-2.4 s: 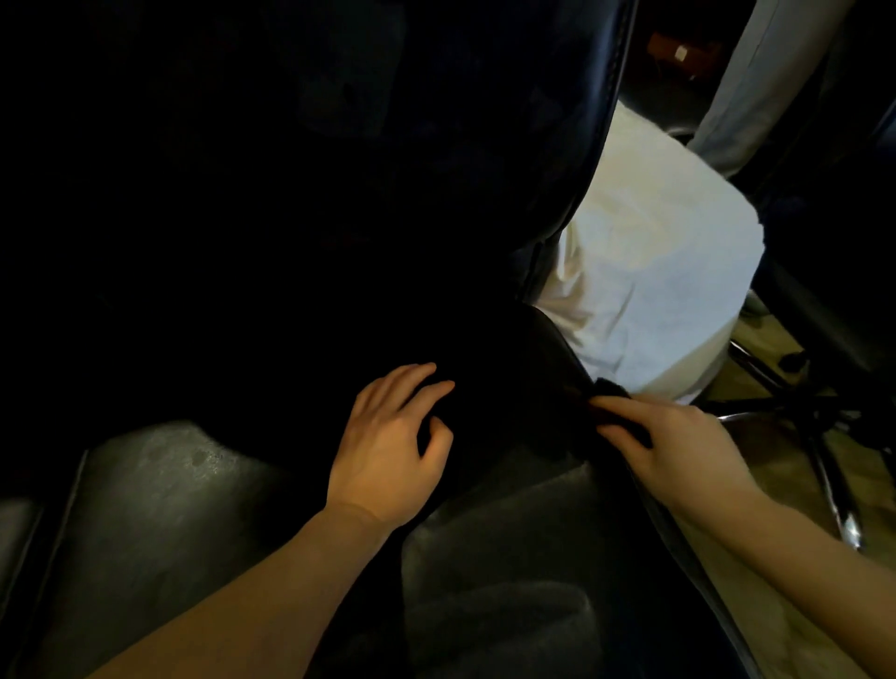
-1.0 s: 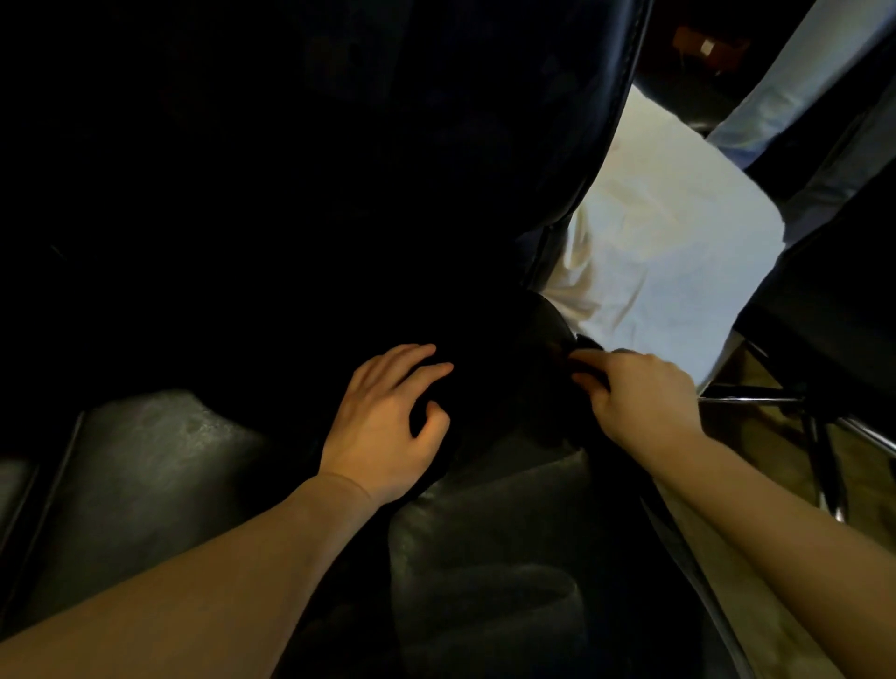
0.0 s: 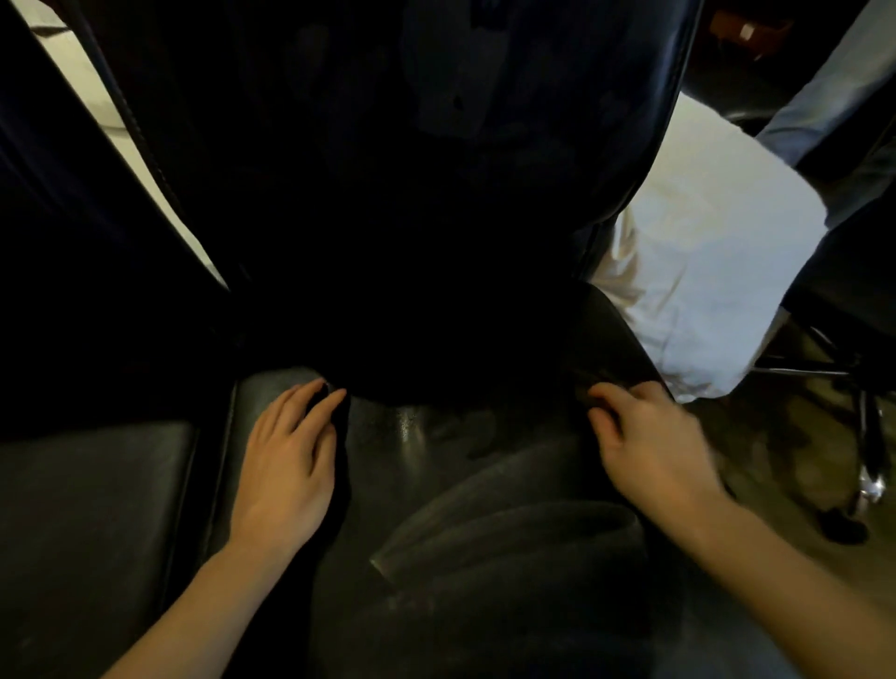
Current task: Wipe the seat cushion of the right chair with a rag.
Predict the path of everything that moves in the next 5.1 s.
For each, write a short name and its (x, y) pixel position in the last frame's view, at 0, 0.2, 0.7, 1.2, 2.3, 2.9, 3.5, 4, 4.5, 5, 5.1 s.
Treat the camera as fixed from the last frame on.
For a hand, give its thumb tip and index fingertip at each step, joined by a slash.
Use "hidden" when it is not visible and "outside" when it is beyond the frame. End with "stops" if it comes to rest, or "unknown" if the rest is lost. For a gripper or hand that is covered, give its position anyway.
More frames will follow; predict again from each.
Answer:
dark brown rag: (594, 389) (508, 409) (597, 384) (491, 394) (387, 388) (348, 383) (326, 568) (532, 477) (414, 558) (444, 529) (416, 541)
left hand: (327, 425)/(337, 393) (326, 426)/(337, 391) (328, 429)/(337, 391) (321, 427)/(335, 388) (256, 488)/(263, 441) (200, 501)/(230, 460) (222, 497)/(228, 452) (306, 573)/(333, 510) (300, 574)/(332, 518) stops
right hand: (594, 414)/(593, 393) (497, 444)/(498, 413) (587, 409)/(594, 389) (495, 415)/(493, 383) (386, 410)/(387, 386) (362, 386)/(365, 355) (327, 651)/(318, 592) (528, 509)/(540, 480) (425, 611)/(421, 543) (442, 573)/(455, 529) (414, 581)/(423, 520)

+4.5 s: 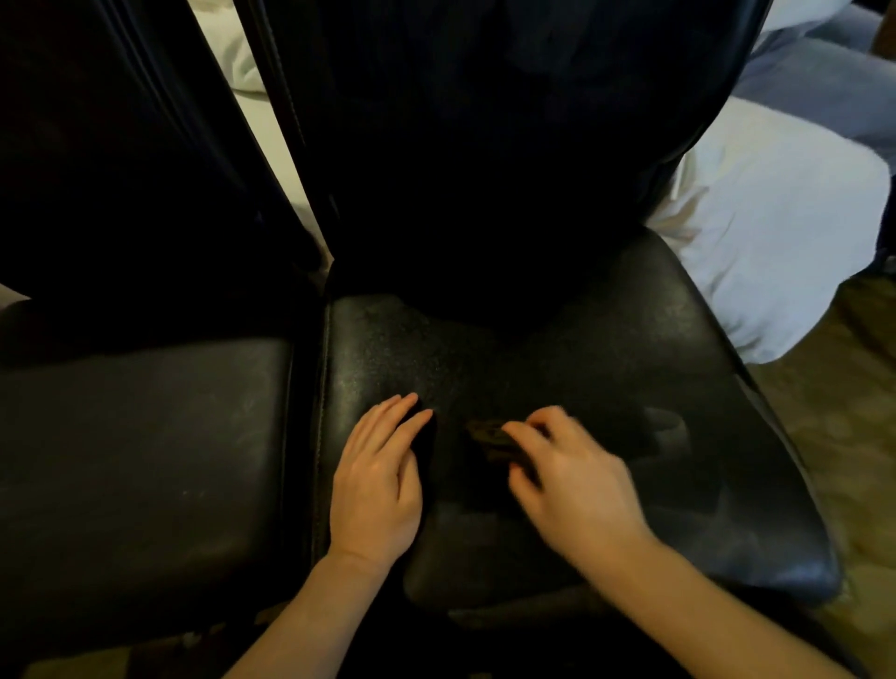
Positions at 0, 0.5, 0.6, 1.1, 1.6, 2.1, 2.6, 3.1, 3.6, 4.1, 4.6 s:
dark brown rag: (497, 438) (521, 419) (499, 425) (690, 408) (697, 347) (807, 498) (725, 355) (847, 558) (803, 476) (738, 381) (730, 383)
left hand: (405, 444)/(425, 408) (414, 444)/(431, 409) (412, 443)/(428, 408) (532, 416)/(528, 378) (571, 411)/(580, 376) (571, 415)/(578, 380) stops
right hand: (507, 476)/(502, 428) (520, 450)/(529, 420) (498, 453)/(503, 410) (700, 438)/(702, 405) (718, 358)/(710, 333) (821, 534)/(800, 486) (741, 370)/(727, 342) (842, 597)/(827, 540) (822, 514)/(796, 468) (751, 392)/(738, 365) (750, 395)/(739, 366)

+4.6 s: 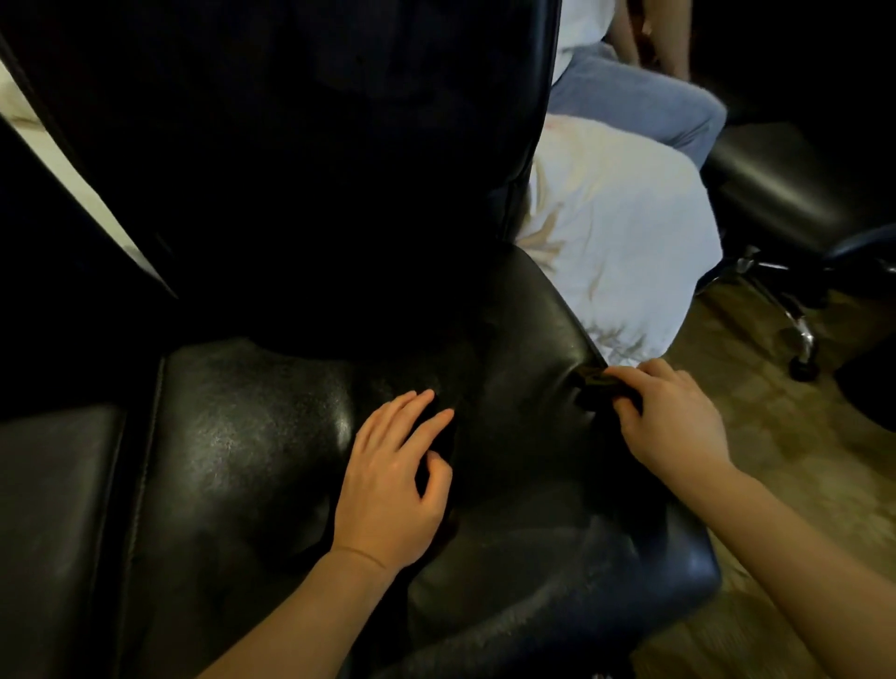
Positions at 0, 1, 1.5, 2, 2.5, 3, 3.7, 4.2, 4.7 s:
dark brown rag: (599, 385) (582, 433) (478, 475) (641, 495) (449, 519) (546, 478) (333, 433) (341, 487) (202, 556)
left hand: (437, 450)/(449, 410) (394, 472)/(409, 424) (311, 521)/(342, 476) (296, 519)/(336, 477) (303, 513)/(339, 475) (228, 600)/(240, 531) (191, 600)/(221, 536) (102, 652)/(89, 583) (33, 655)/(98, 597)
right hand: (618, 394)/(605, 367) (587, 452)/(585, 417) (478, 506)/(479, 470) (646, 524)/(637, 480) (445, 562)/(446, 514) (540, 508)/(562, 478) (349, 458)/(342, 425) (337, 504)/(347, 466) (210, 601)/(192, 555)

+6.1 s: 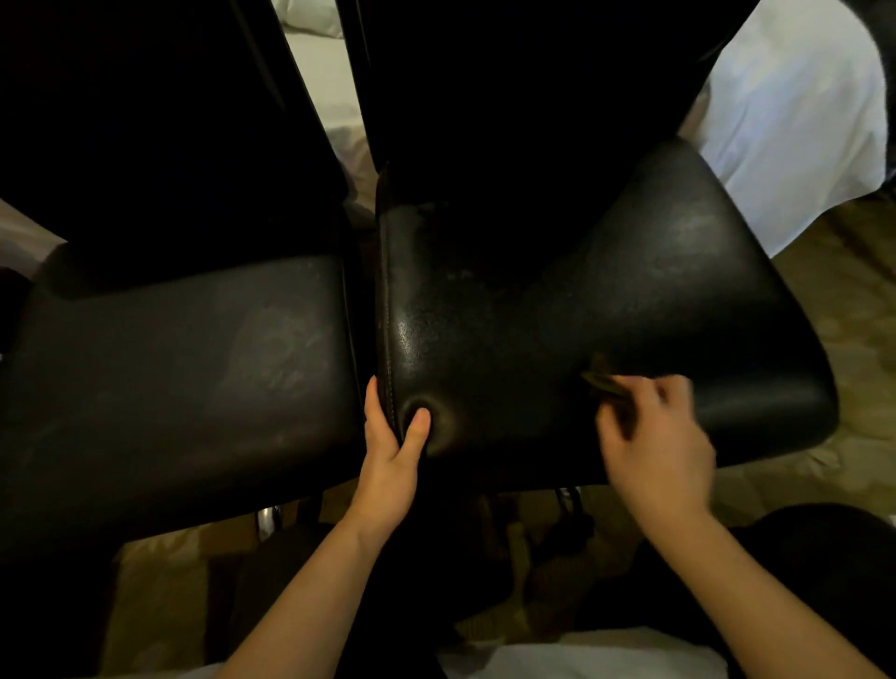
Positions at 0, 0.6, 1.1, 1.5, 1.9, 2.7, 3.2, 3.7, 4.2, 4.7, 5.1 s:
dark brown rag: (608, 385) (633, 408) (623, 408) (680, 388) (614, 392) (770, 382) (812, 382) (843, 378) (814, 314) (820, 467) (717, 454)
left hand: (429, 404)/(376, 371) (462, 426)/(376, 369) (555, 473)/(535, 366) (561, 474)/(538, 369) (564, 468)/(535, 371) (566, 469)/(535, 374) (726, 446)/(715, 355) (741, 415)/(715, 333) (743, 416)/(718, 331) (697, 428)/(706, 345) (585, 443)/(581, 369)
right hand: (601, 411)/(619, 382) (628, 443)/(639, 404) (626, 437)/(626, 395) (676, 409)/(686, 380) (625, 426)/(616, 385) (764, 398)/(770, 367) (803, 392)/(808, 370) (837, 379)/(841, 363) (801, 314)/(796, 305) (834, 451)/(828, 452) (732, 434)/(742, 445)

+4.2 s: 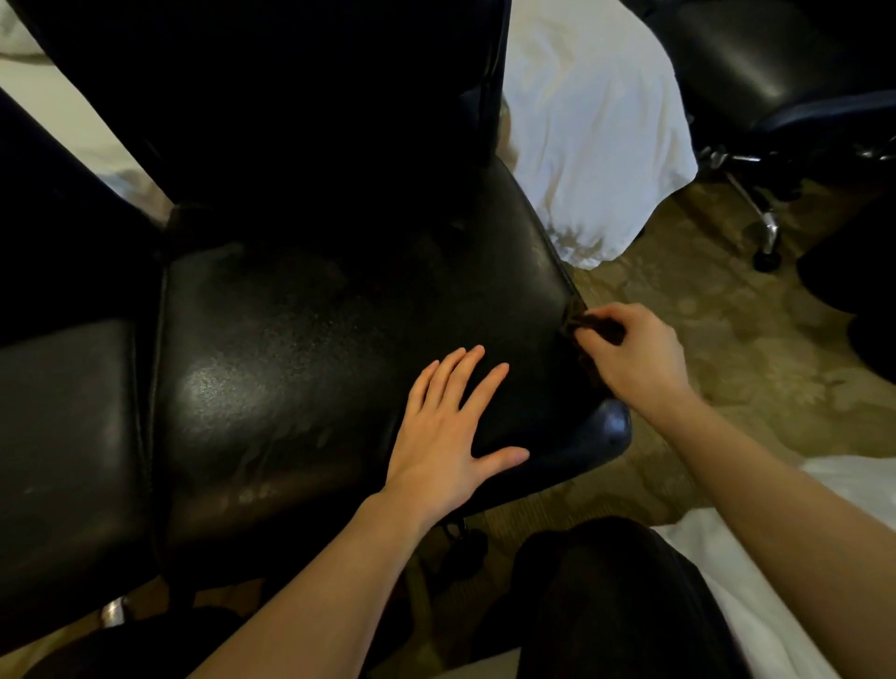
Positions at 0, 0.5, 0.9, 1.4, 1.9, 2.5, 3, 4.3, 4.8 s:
dark brown rag: (591, 326) (630, 470) (543, 472) (443, 488) (335, 514) (224, 523) (184, 576) (170, 471) (128, 356)
left hand: (528, 443)/(502, 357) (490, 462)/(488, 375) (375, 502)/(363, 422) (317, 539)/(296, 457) (256, 556)/(225, 472) (203, 574)/(178, 476) (140, 629)/(153, 520) (143, 494)/(155, 463) (152, 458)/(143, 417)
right hand: (579, 327)/(576, 318) (636, 454)/(638, 452) (549, 451)/(568, 456) (434, 487)/(452, 478) (320, 527)/(335, 509) (218, 564)/(217, 523) (194, 620)/(176, 578) (176, 491)/(169, 434) (111, 372)/(116, 352)

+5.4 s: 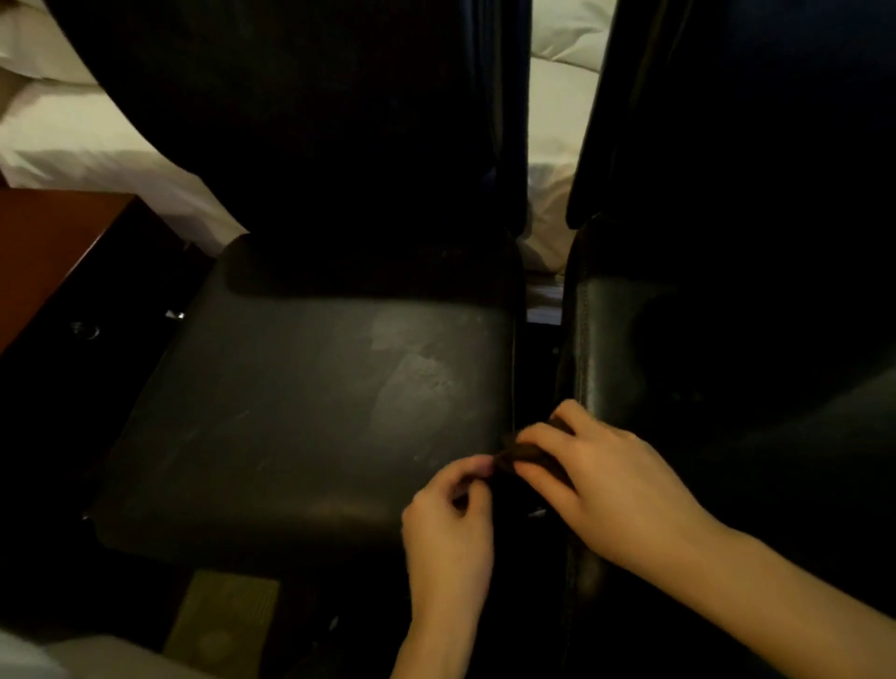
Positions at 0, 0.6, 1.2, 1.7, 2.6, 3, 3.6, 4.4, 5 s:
dark brown rag: (515, 455) (453, 461) (591, 469) outside outside outside outside outside (857, 518)
left hand: (476, 485)/(494, 457) (420, 510)/(358, 458) (580, 474)/(604, 455) outside outside outside outside outside (778, 485)/(788, 434)
right hand: (512, 460)/(506, 432) (438, 463)/(434, 443) (567, 505)/(581, 407) outside/(893, 574) outside outside outside outside (891, 531)/(895, 461)

